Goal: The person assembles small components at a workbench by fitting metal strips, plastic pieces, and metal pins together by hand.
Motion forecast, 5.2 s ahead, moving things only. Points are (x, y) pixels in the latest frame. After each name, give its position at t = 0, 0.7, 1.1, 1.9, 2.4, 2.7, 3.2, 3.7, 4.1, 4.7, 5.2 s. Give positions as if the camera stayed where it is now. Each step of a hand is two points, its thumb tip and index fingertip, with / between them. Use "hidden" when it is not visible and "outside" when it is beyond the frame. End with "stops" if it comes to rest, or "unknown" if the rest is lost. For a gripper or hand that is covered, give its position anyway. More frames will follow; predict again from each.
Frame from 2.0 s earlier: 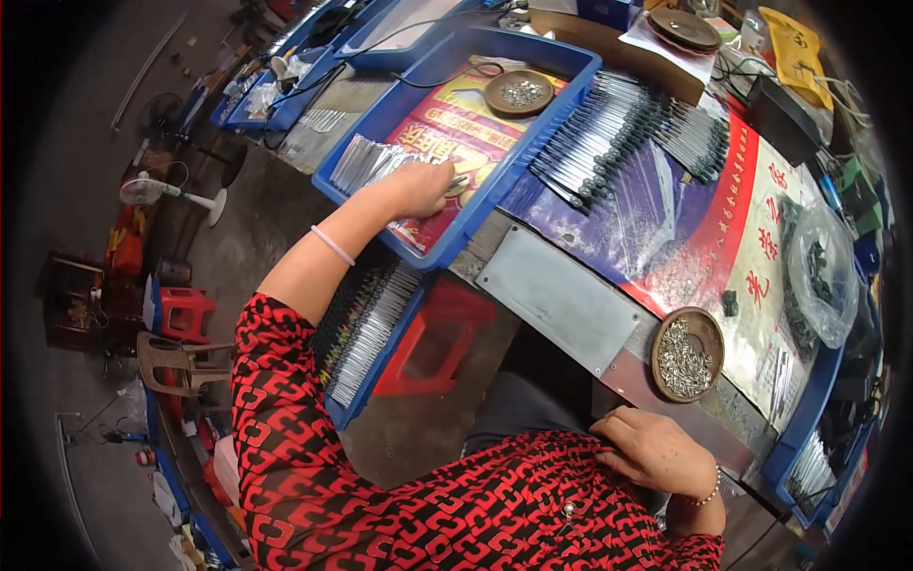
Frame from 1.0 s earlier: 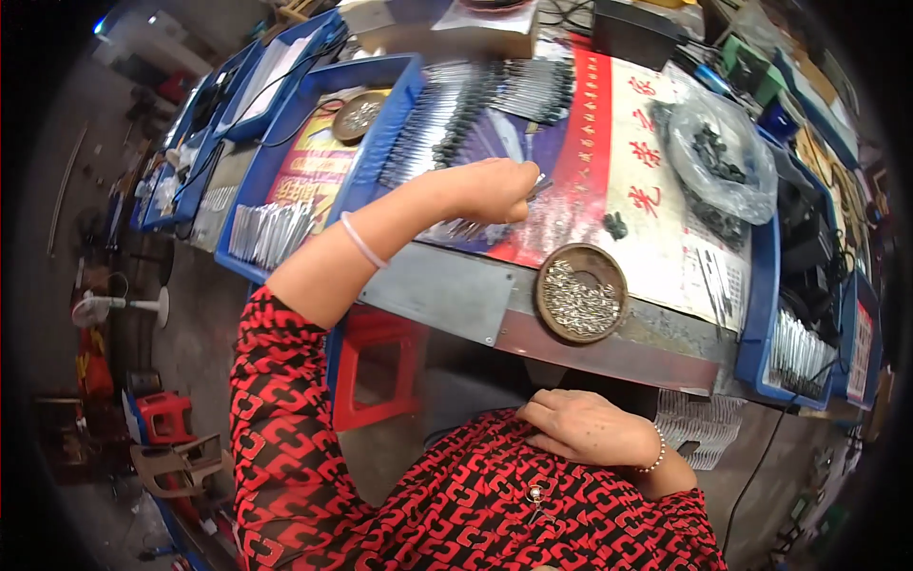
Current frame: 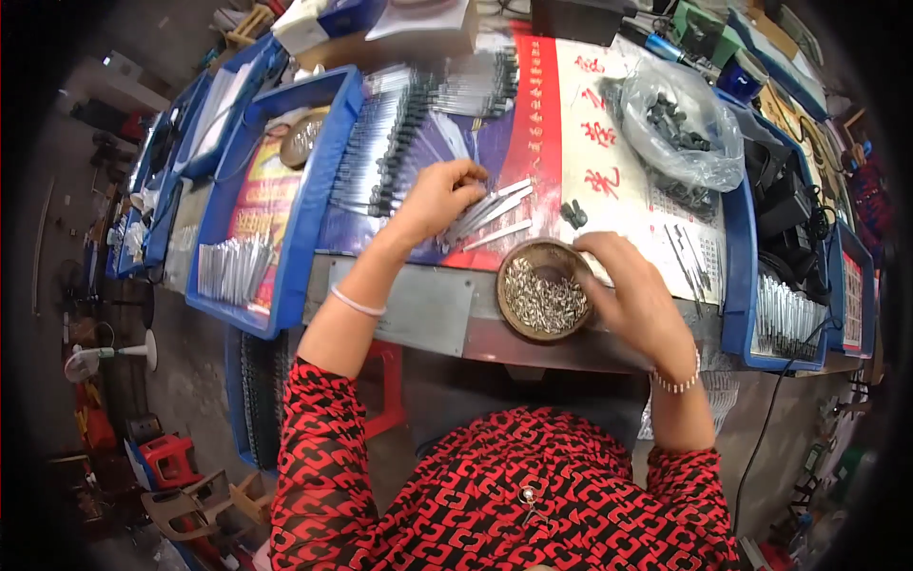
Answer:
silver metal strip: hidden (432, 210) (500, 344) (608, 486) (635, 426) (646, 394) (551, 349) (564, 356) (567, 364) (558, 388) (552, 358)
pointed silver metal strip: (680, 260) (680, 260) (680, 260) (673, 250) (650, 278) (645, 340) (588, 369) (574, 356) (574, 363) (562, 384) (557, 360)
left hand: (479, 195)/(482, 182) (448, 204)/(452, 183) (513, 348)/(520, 320) (643, 502)/(682, 470) (726, 497)/(750, 464) (650, 415)/(691, 373) (545, 355)/(553, 342) (556, 370)/(554, 363) (559, 379)/(555, 374) (563, 376)/(553, 379) (566, 325)/(562, 332)
right hand: (586, 286)/(582, 258) (627, 318)/(625, 295) (684, 285)/(688, 272) (650, 265)/(650, 254) (658, 290)/(658, 278) (636, 345)/(640, 334) (598, 353)/(591, 342) (568, 366)/(571, 354) (566, 375)/(573, 364) (570, 360)/(578, 364) (565, 296)/(574, 310)

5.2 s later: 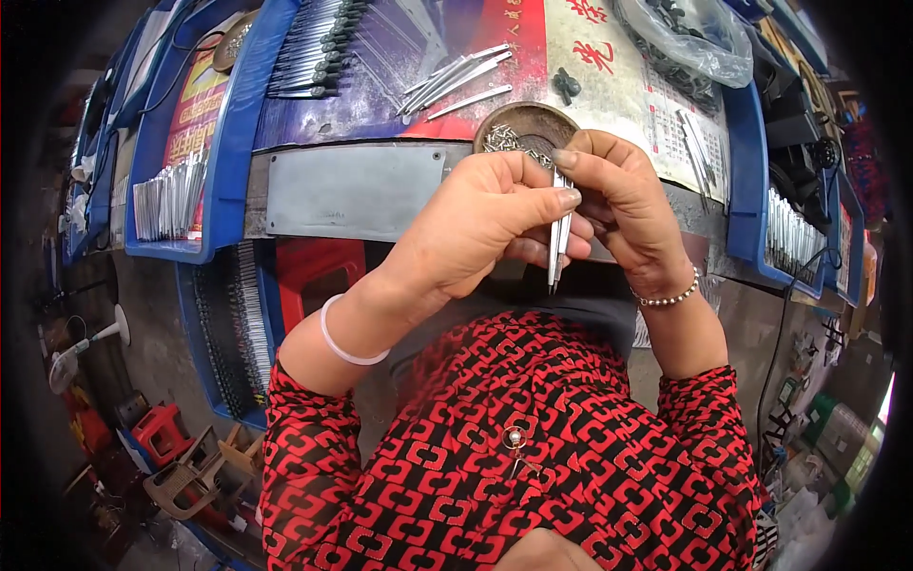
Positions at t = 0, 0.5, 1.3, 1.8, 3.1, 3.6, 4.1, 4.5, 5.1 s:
silver metal strip: (553, 233) (547, 245) (515, 244) (539, 248) (525, 247) (512, 233) (504, 226) (513, 237) (507, 239)
pointed silver metal strip: (564, 233) (558, 247) (525, 248) (548, 251) (533, 248) (520, 233) (512, 227) (521, 238) (516, 239)
small black plastic head: (569, 84) (569, 84) (589, 78) (569, 198) (540, 203) (523, 186) stops
left hand: (570, 189)/(564, 200) (544, 170)/(589, 211) (506, 206)/(546, 237) (535, 206)/(569, 236) (513, 188)/(544, 217) (495, 176)/(534, 202) (489, 173)/(527, 198) (496, 180)/(530, 210) (494, 180)/(532, 207)
right hand: (567, 154)/(577, 172) (578, 187)/(586, 203) (590, 89)/(584, 70) (572, 165)/(580, 179) (540, 160)/(556, 178) (544, 136)/(542, 165) (553, 143)/(540, 158) (524, 153)/(527, 173) (535, 146)/(531, 167)

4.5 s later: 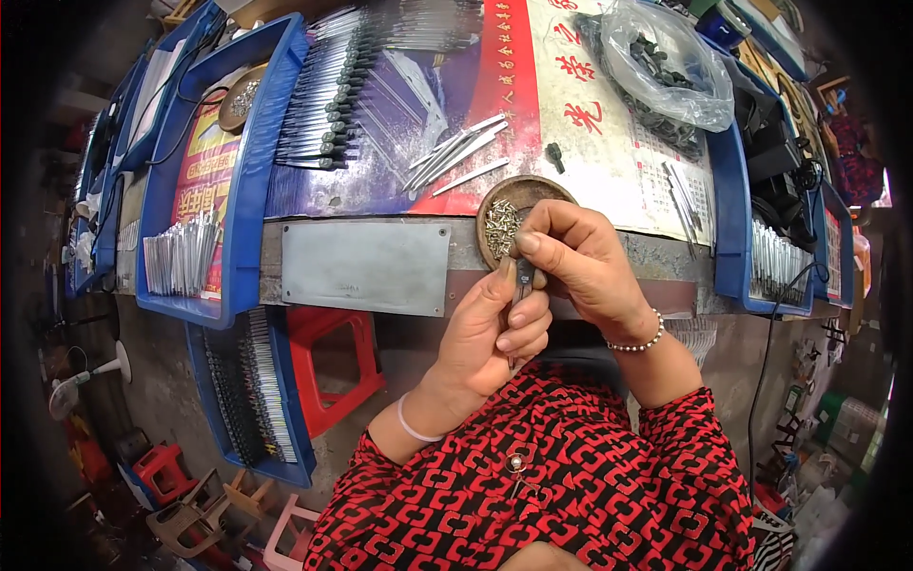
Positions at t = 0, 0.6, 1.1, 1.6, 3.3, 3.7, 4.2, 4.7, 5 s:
silver metal strip: (515, 311) (511, 313) (490, 315) (494, 309) (503, 323) (505, 321) stops
pointed silver metal strip: (522, 311) (518, 313) (498, 315) (501, 309) (510, 322) (512, 321) stops
small black plastic head: (524, 271) (520, 269) (498, 276) (502, 273) (509, 287) (513, 285) stops
left hand: (498, 259)/(530, 285) (497, 259)/(532, 282) (473, 272)/(508, 284) (478, 269)/(513, 284) (486, 282)/(524, 298) (491, 279)/(527, 296) (489, 274)/(525, 293) unknown
right hand: (524, 237)/(526, 252) (533, 229)/(529, 246) (548, 222)/(550, 211) (552, 222)/(553, 207) (560, 229)/(558, 219) (551, 223)/(547, 217) (548, 225)/(544, 217) (548, 229)/(544, 218) (559, 230)/(554, 212)

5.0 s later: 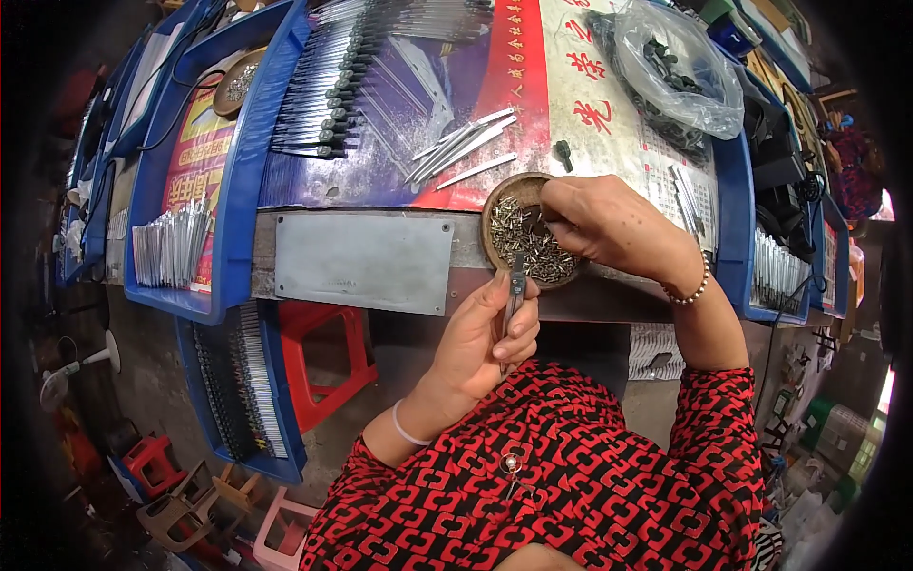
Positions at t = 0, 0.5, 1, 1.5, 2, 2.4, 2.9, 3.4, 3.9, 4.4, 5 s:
silver metal strip: (509, 315) (514, 316) (511, 313) (514, 324) (522, 318) (522, 315) (509, 326) (435, 51) (420, 38) (428, 41) (428, 41)
pointed silver metal strip: (516, 315) (521, 316) (519, 313) (520, 324) (529, 319) (527, 316) (515, 329) (435, 55) (420, 42) (427, 43) (427, 43)
small black plastic head: (518, 280) (522, 281) (521, 276) (529, 281) (537, 277) (538, 264) (506, 140) (477, 58) (460, 43) stops
tiny metal pin: hidden (553, 211) (539, 275) (532, 285) hidden hidden hidden hidden hidden hidden hidden
left hand: (497, 273)/(532, 289) (501, 273)/(539, 289) (498, 269)/(533, 279) (509, 270)/(543, 274) (514, 271)/(546, 284) (513, 274)/(541, 278) (516, 280)/(546, 268) (378, 228)/(379, 191) (425, 245)/(398, 203) (440, 169)/(442, 147) (453, 133)/(458, 115)
right hand: (566, 230)/(562, 212) (568, 218)/(558, 200) (556, 277)/(545, 268) (542, 285)/(534, 252) (555, 251)/(543, 250) (537, 273)/(536, 270) (557, 316)/(552, 299) (477, 63)/(479, 51) (462, 42)/(463, 36) (595, 258)/(596, 238) (601, 328)/(603, 310)

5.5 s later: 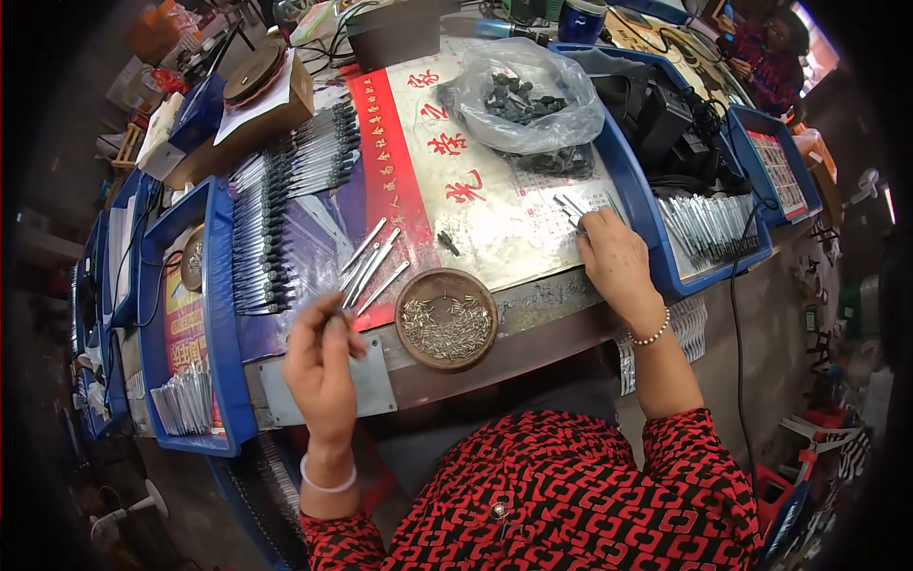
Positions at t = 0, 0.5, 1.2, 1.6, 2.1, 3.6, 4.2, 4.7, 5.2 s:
silver metal strip: (340, 314) (435, 399) (473, 391) (490, 361) (489, 371) (456, 408) (459, 409) (471, 410) (465, 416)
pointed silver metal strip: (572, 221) (571, 226) (562, 269) (488, 366) (463, 382) (434, 423) (432, 419) (451, 421) (444, 424)
small black plastic head: (447, 241) (447, 241) (447, 241) (447, 241) (447, 241) (450, 219) (473, 340) (477, 363) (469, 384)
left hand: (338, 324)/(336, 295) (432, 405)/(432, 387) (467, 400)/(467, 384) (481, 383)/(479, 367) (480, 390)/(476, 383) (437, 381)/(477, 393) (443, 375)/(479, 385) (454, 380)/(492, 388) (449, 384)/(481, 392)
right hand: (588, 238)/(592, 232) (574, 240)/(575, 234) (559, 280)/(566, 265) (504, 374)/(502, 357) (485, 388)/(485, 373) (446, 227)/(455, 209) (473, 348)/(468, 349) (469, 333)/(473, 347) (452, 365)/(472, 374)

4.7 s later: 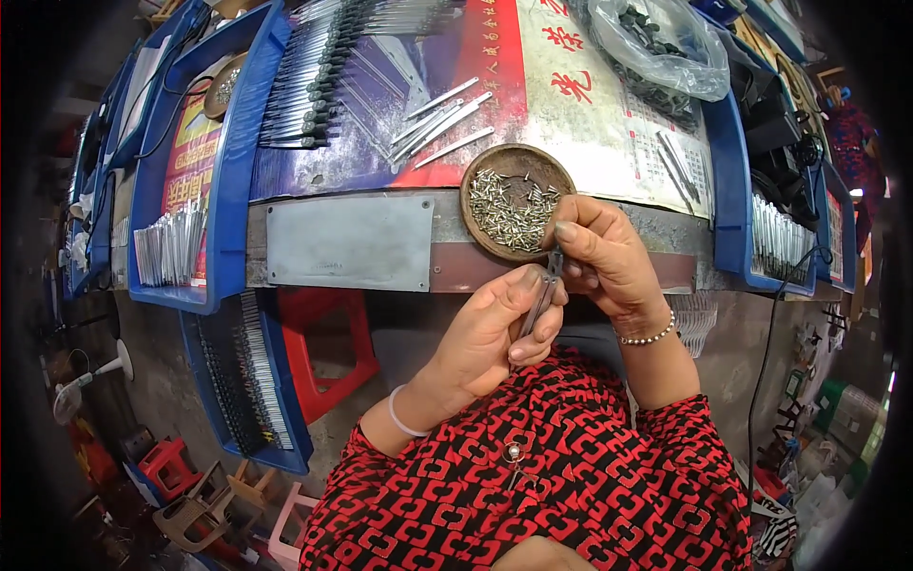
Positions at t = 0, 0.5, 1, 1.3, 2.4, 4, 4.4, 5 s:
silver metal strip: (532, 314) (519, 319) (509, 312) (507, 306) (494, 292) hidden hidden hidden
pointed silver metal strip: (541, 315) (526, 320) (516, 313) (514, 307) (501, 293) hidden hidden hidden
small black plastic head: (555, 261) (537, 283) (521, 277) (519, 271) (505, 259) hidden hidden hidden
left hand: (526, 271)/(561, 296) (515, 276)/(543, 297) (495, 266)/(534, 292) (494, 257)/(533, 282) (479, 251)/(518, 276) (385, 208)/(391, 229) (536, 225)/(567, 338) (468, 186)/(504, 187)
right hand: (562, 222)/(556, 241) (534, 252)/(547, 271) (518, 239)/(539, 261) (512, 230)/(531, 253) (540, 183)/(541, 172) (504, 217)/(502, 189) (498, 202)/(502, 200) (527, 188)/(532, 171)

